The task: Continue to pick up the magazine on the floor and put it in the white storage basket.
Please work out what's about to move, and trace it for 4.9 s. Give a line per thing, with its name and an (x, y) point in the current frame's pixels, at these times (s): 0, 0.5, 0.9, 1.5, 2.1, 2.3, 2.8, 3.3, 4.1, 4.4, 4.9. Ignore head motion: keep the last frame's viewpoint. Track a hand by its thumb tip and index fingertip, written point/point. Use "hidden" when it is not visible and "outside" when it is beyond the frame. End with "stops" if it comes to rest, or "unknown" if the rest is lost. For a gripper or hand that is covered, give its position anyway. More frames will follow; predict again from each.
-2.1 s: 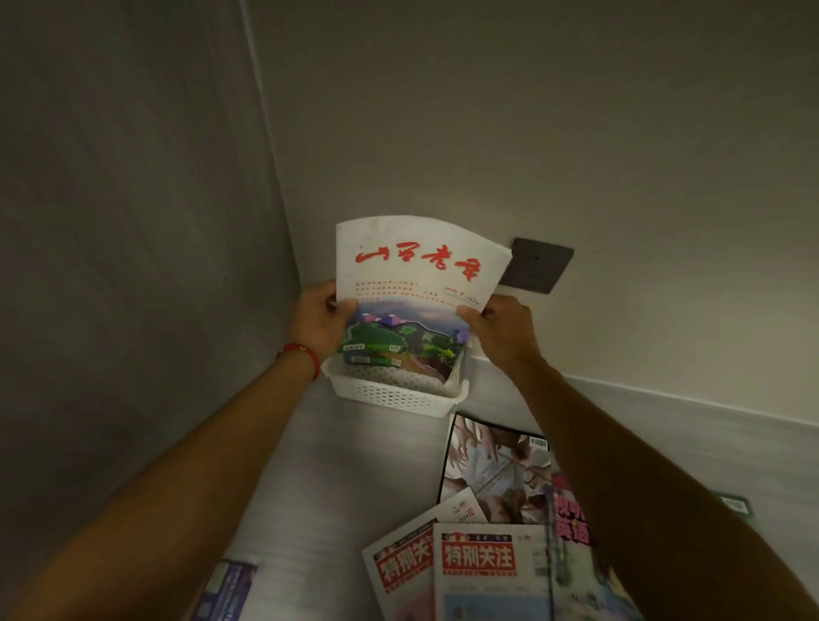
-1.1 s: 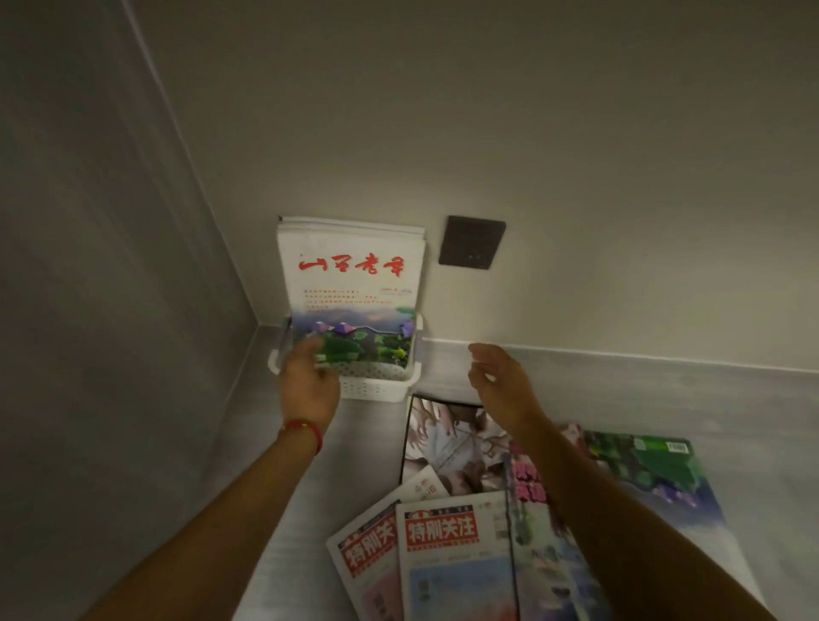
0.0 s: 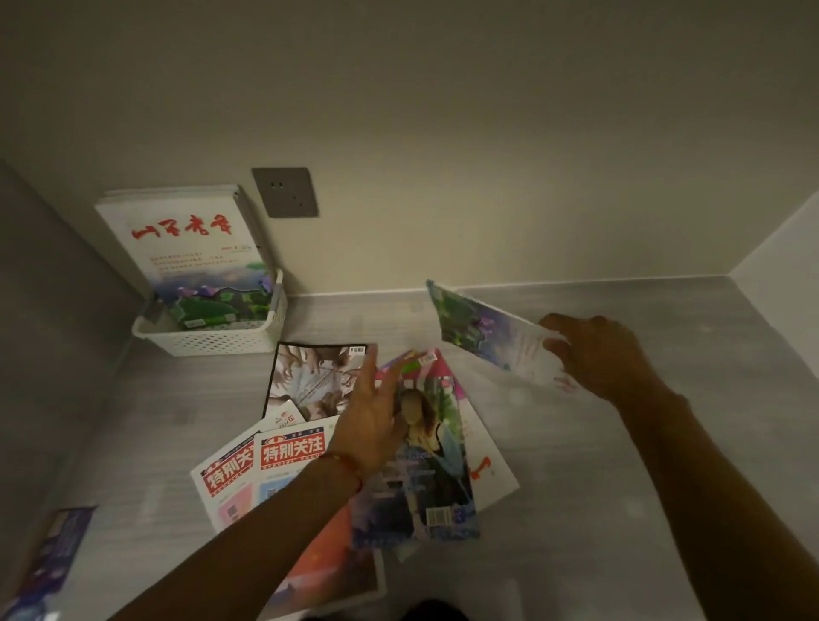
white magazine with lotus cover: (505, 339) (281, 331) (125, 246) (157, 260) (190, 260) stops
white and bright pink magazine: (480, 448) (480, 448) (480, 448) (480, 448) (480, 448) (480, 448) (480, 448) (480, 448) (480, 448) (420, 445) (439, 430)
magazine with blue and red sunset cover: (320, 531) (320, 531) (320, 531) (320, 531) (320, 531) (320, 531) (321, 518) (317, 500) (289, 483) (296, 490) (296, 490)
magazine with woman and pink title: (416, 464) (416, 464) (416, 464) (416, 464) (416, 464) (416, 464) (435, 451) (476, 459) (559, 460) stops
left hand: (406, 408)/(405, 356) (257, 323)/(260, 306) (110, 266)/(117, 256) (103, 258)/(108, 258) (144, 308)/(147, 291) (228, 396)/(241, 372) (307, 491)/(285, 425) (276, 427)/(283, 417) (356, 511)/(371, 463) (357, 514)/(369, 464) (359, 502)/(367, 458)
right hand: (549, 338)/(543, 330) (373, 253)/(410, 210) (238, 228)/(246, 235) (222, 232)/(227, 241) (314, 310)/(308, 301) (392, 384)/(396, 381) (413, 467)/(452, 406) (430, 442)/(439, 406) (442, 451)/(477, 408) (462, 471)/(477, 414) (478, 417)/(486, 406)

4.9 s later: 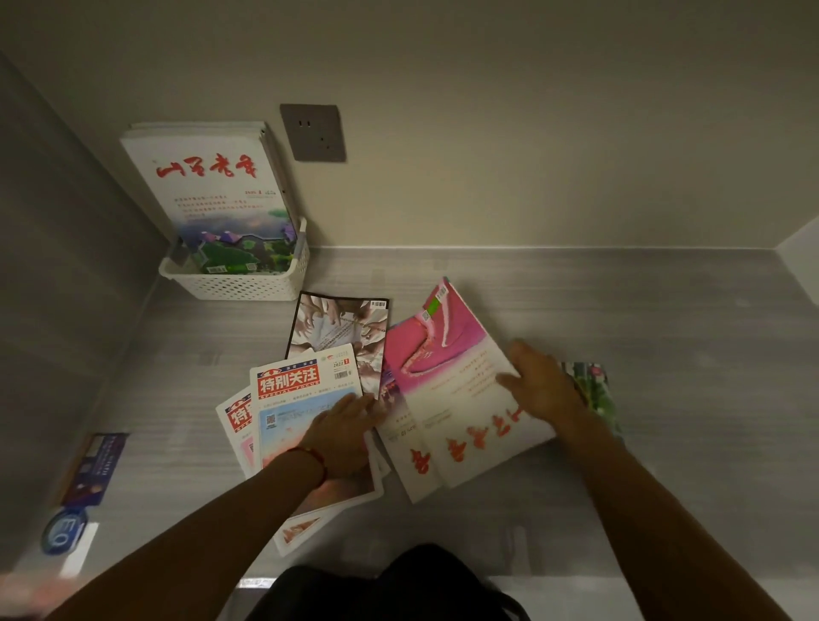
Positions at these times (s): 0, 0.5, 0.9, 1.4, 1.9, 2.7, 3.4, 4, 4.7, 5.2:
white and bright pink magazine: (458, 384) (378, 312) (246, 236) (205, 204) (212, 206) (212, 206) (212, 206) (212, 206) (212, 206) hidden
white and purple magazine: (409, 448) (409, 448) (409, 448) (409, 448) (409, 448) (432, 408) (453, 309) (261, 236) (210, 205) (221, 204)
left hand: (376, 447)/(385, 407) (360, 279)/(374, 259) (187, 246)/(190, 231) (137, 203)/(152, 212) (179, 244)/(183, 225) (360, 433)/(369, 385) (421, 317)/(426, 264) (199, 248)/(207, 241) (145, 204)/(154, 207) (174, 259)/(178, 234)
right hand: (497, 374)/(507, 364) (431, 242)/(429, 200) (310, 235)/(311, 236) (250, 178)/(262, 185) (295, 234)/(299, 216) (460, 412)/(489, 392) (466, 291)/(469, 283) (322, 246)/(325, 251) (263, 185)/(273, 195) (300, 255)/(298, 255)

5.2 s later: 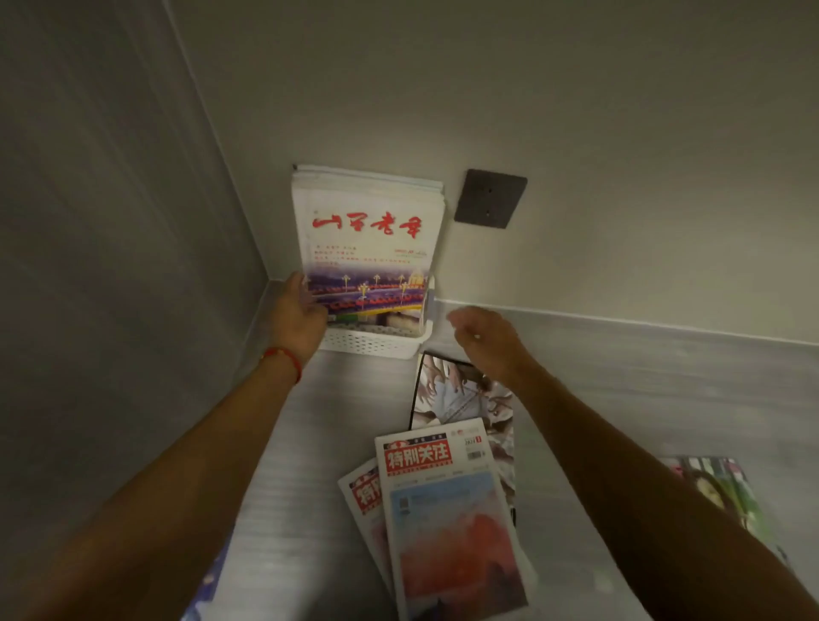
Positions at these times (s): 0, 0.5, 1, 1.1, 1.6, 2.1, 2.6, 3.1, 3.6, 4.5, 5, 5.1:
magazine with blue and red sunset cover: (450, 522) (452, 527) (455, 483) (441, 438) (361, 256) (361, 281) (354, 255) stops
magazine with woman and pink title: (723, 499) (723, 499) (723, 499) (723, 499) (723, 499) (723, 499) (723, 499) (781, 574) (746, 582) (502, 341) (357, 271) (357, 284)
left hand: (317, 313)/(323, 284) (407, 503)/(398, 471) (421, 451)/(430, 436) (396, 418)/(406, 402) (293, 249)/(304, 247) (301, 281)/(301, 261) (421, 407)/(432, 376) (585, 519)/(599, 491) (632, 565)/(639, 558) (392, 335)/(399, 343) (301, 287)/(303, 289) (308, 296)/(307, 294)
right hand: (461, 327)/(450, 323) (496, 507)/(495, 502) (505, 467)/(494, 449) (501, 432)/(492, 418) (426, 251)/(425, 252) (398, 293)/(400, 273) (563, 449)/(552, 432) (723, 568)/(794, 570) (680, 569)/(721, 569) (532, 343)/(537, 364) (428, 264)/(423, 278) (421, 276)/(417, 281)

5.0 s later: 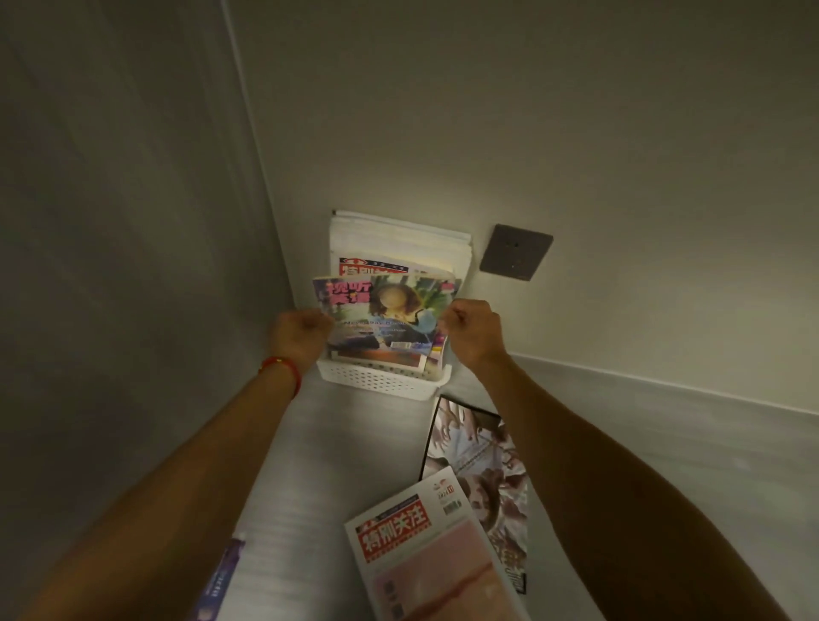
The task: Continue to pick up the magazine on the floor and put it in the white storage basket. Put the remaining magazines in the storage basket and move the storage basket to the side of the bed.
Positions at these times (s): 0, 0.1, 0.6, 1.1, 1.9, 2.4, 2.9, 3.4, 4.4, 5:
black-bordered magazine with girl and hands: (480, 476) (480, 476) (480, 476) (482, 472) (457, 406) (380, 276) (381, 293) (382, 318) (388, 301) (388, 301)
magazine with peach-pink landscape cover: (433, 563) (433, 563) (433, 563) (433, 563) (433, 563) (433, 563) (433, 563) (433, 563) (449, 611) (437, 446)
left hand: (328, 324)/(329, 325) (333, 332)/(332, 330) (343, 385)/(359, 373) (432, 557)/(437, 490) (411, 424)/(432, 397) (341, 302)/(342, 288) (339, 307)/(336, 308) (338, 321)/(342, 315) (391, 540)/(379, 517) (376, 425)/(359, 406)
right hand: (451, 311)/(445, 324) (444, 322)/(439, 325) (524, 417)/(517, 413) (513, 505)/(515, 494) (568, 370)/(621, 333) (440, 299)/(441, 287) (442, 292)/(438, 293) (418, 350)/(430, 316) (477, 601)/(501, 543) (484, 425)/(476, 414)

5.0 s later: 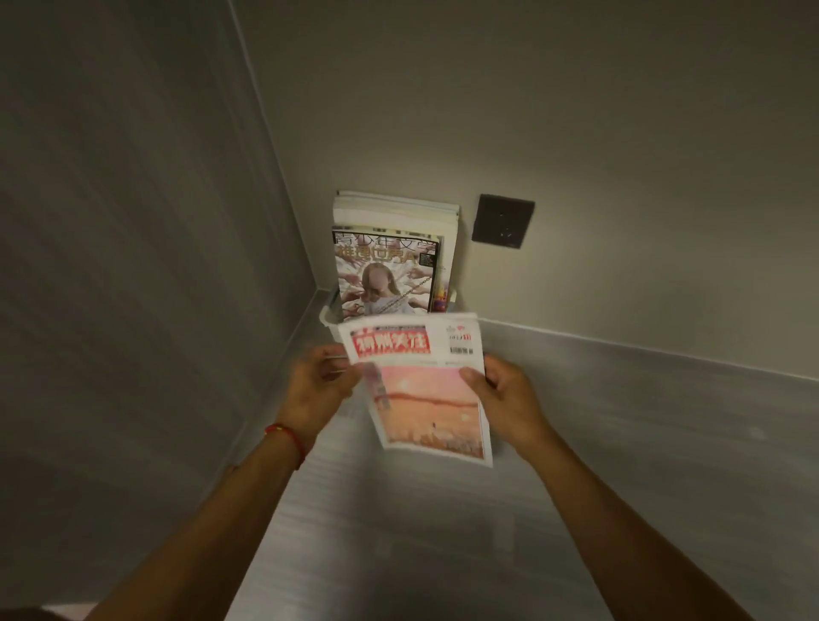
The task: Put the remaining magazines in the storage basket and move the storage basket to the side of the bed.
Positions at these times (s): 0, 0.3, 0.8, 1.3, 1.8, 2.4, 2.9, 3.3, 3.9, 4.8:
magazine with peach-pink landscape cover: (420, 387) (393, 282) (388, 299) (394, 296) (397, 301) (396, 309) (378, 370) (320, 430) (232, 479) (224, 478)
white perforated storage basket: (329, 318) (329, 318) (329, 318) (329, 318) (360, 301) (359, 323) (381, 423) (354, 520) (247, 568) (236, 554)
left hand: (365, 366)/(352, 351) (329, 263)/(335, 246) (330, 279)/(331, 273) (348, 288)/(352, 274) (355, 308)/(362, 279) (362, 315)/(362, 293) (349, 398)/(335, 363) (296, 494)/(258, 462) (219, 600)/(120, 606) (166, 614)/(149, 601)
right hand: (461, 369)/(454, 358) (438, 266)/(437, 260) (426, 280)/(425, 286) (415, 301)/(449, 279) (412, 306)/(430, 282) (407, 317)/(429, 294) (403, 376)/(419, 344) (349, 433)/(357, 395) (245, 478)/(235, 433) (262, 418)/(250, 415)

